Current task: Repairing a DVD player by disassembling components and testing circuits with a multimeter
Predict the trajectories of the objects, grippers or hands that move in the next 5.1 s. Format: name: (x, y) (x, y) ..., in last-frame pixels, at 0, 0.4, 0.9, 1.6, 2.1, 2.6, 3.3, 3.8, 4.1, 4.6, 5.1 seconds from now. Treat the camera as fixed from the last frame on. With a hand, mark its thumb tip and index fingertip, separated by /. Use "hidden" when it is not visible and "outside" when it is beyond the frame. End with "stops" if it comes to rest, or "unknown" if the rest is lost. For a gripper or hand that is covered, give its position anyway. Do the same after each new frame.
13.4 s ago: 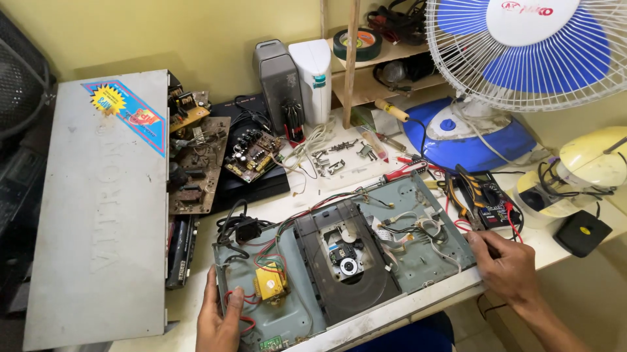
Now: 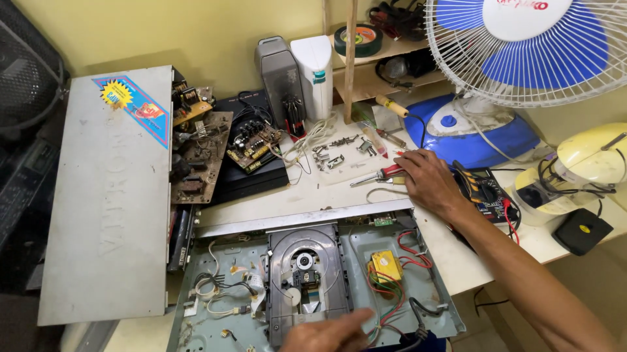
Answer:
open DVD player chassis: (312, 291) (317, 288) (315, 291) (315, 290) (315, 290) (317, 286) (315, 284) (318, 287) (319, 284) (321, 282) (324, 278)
red-handled screwdriver: (387, 172) (387, 172) (387, 172) (389, 174) (389, 175) (408, 164) (464, 205) (455, 279) (456, 276) (459, 278) (460, 252)
left hand: (367, 343)/(372, 311) (364, 327)/(354, 322) (369, 337)/(359, 338) (376, 337)/(360, 331) (371, 332)/(366, 305) (378, 232)/(372, 200) (411, 213)/(387, 209) (408, 223)/(387, 209) (412, 219)/(393, 205) (435, 187)/(416, 201) (434, 183)/(408, 202)
right hand: (408, 176)/(396, 160) (411, 177)/(399, 161) (409, 178)/(398, 161) (410, 179)/(398, 163) (403, 177)/(396, 165) (420, 175)/(419, 159) (482, 218)/(470, 208) (449, 293)/(443, 283) (443, 297)/(440, 295) (444, 300)/(447, 296) (470, 266)/(463, 271)

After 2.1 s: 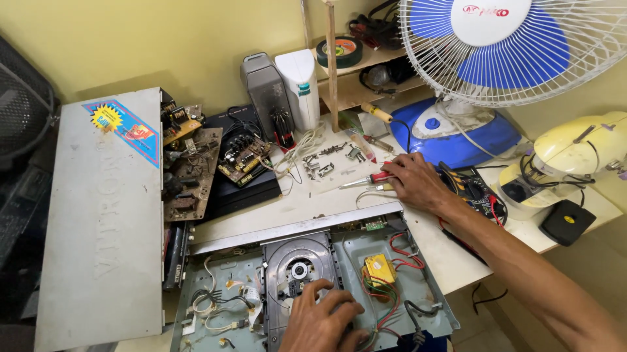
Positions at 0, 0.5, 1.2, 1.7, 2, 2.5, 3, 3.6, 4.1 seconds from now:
open DVD player chassis: (310, 295) (311, 291) (310, 290) (313, 292) (313, 289) (314, 287) (317, 283) (326, 279) (329, 276)
red-handled screwdriver: (377, 178) (394, 167) (449, 203) (447, 276) (448, 273) (450, 275) (448, 249) (479, 210) (484, 206)
left hand: (366, 334)/(360, 307) (367, 234)/(360, 203) (398, 214)/(376, 211) (396, 224)/(376, 211) (398, 219)/(381, 207) (417, 186)/(402, 202) (416, 183)/(395, 203) (422, 182)/(395, 211) (426, 183)/(398, 213)
right hand: (390, 179)/(383, 168) (406, 177)/(404, 161) (467, 214)/(455, 205) (442, 290)/(437, 281) (437, 295)/(434, 293) (437, 297)/(439, 293) (458, 262)/(452, 267) (499, 214)/(476, 203) (505, 208)/(482, 198)

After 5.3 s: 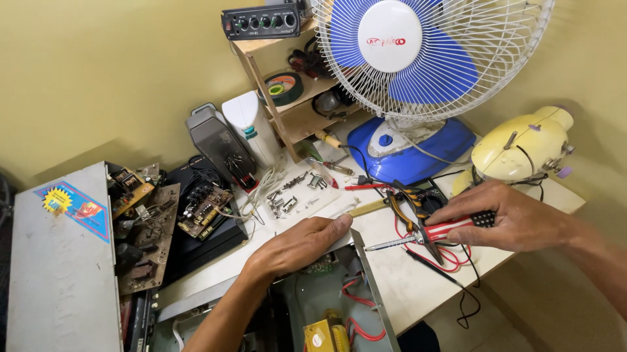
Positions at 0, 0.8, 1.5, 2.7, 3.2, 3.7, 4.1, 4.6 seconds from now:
red-handled screwdriver: (429, 234) (427, 234) (428, 235) (427, 234) (427, 235) (408, 226) (399, 217) (393, 213)
left hand: (349, 215)/(338, 255) (348, 218)/(342, 254) (351, 219)/(330, 255) (351, 220)/(335, 254) (351, 219)/(334, 253) (351, 210)/(347, 225) stops
right hand: (448, 236)/(426, 225) (447, 237)/(424, 225) (446, 240)/(425, 226) (445, 239)/(423, 224) (443, 246)/(423, 224) (413, 237)/(410, 236) (397, 222)/(407, 225) (394, 228)/(407, 202)

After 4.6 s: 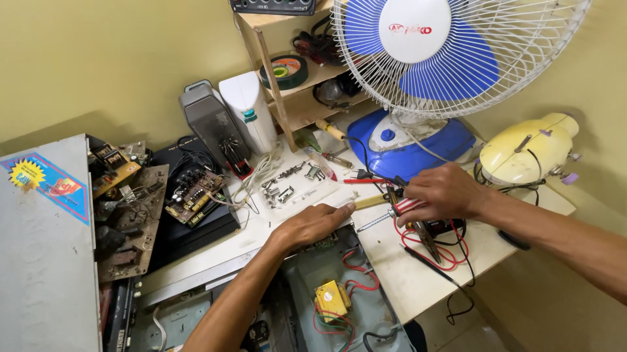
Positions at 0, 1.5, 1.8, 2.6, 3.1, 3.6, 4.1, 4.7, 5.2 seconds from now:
red-handled screwdriver: (398, 209) (394, 197) (395, 199) (395, 200) (393, 199) (398, 208) stops
right hand: (398, 224)/(413, 199) (409, 153)/(411, 168) (410, 171)/(415, 181) (418, 165)/(412, 178) (412, 169)/(408, 176) (419, 194)/(418, 195) (416, 190)/(416, 191) (415, 198)/(415, 193) (418, 191)/(417, 190)

